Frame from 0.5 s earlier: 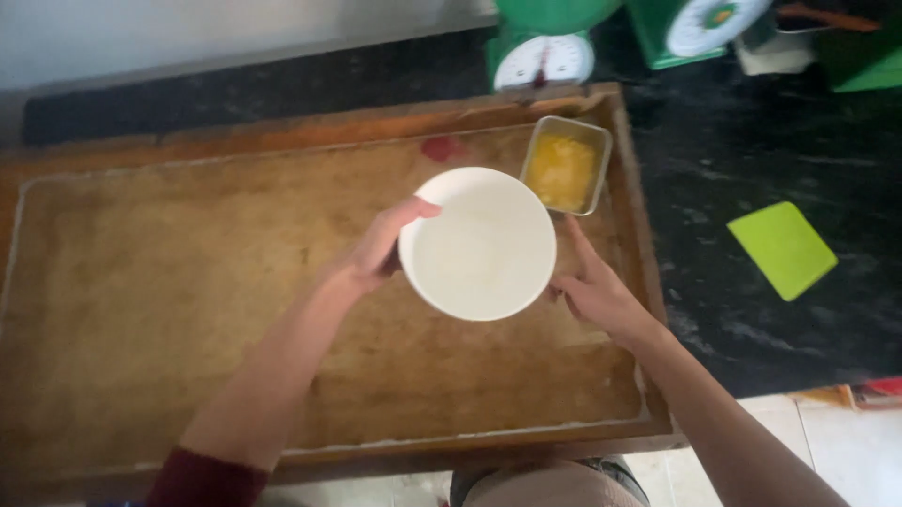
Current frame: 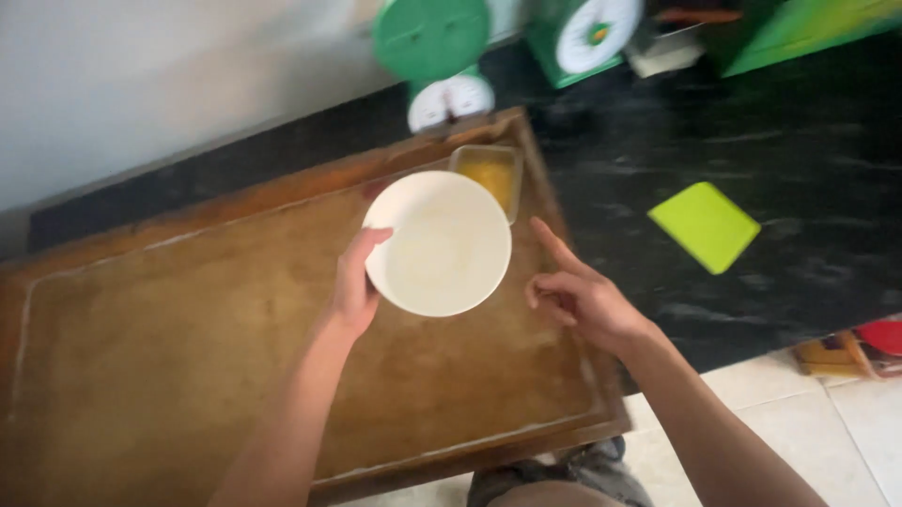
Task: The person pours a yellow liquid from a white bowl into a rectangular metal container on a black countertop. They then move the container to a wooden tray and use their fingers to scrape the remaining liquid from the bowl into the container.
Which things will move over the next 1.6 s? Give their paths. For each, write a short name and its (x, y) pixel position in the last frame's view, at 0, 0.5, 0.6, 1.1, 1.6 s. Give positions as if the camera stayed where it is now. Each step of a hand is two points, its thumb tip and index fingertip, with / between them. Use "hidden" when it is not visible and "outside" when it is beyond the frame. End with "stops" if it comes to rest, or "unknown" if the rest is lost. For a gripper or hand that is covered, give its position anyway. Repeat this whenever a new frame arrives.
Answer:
white bowl: (437, 244) (477, 297) (445, 315) (369, 351) (427, 300)
left hand: (399, 229)/(407, 226) (441, 286)/(446, 292) (406, 314)/(415, 320) (322, 359)/(342, 361) (380, 306)/(395, 296)
right hand: (547, 283)/(540, 221) (627, 295)/(591, 225) (586, 289)/(553, 229) (513, 223)/(519, 215) (539, 281)/(519, 262)

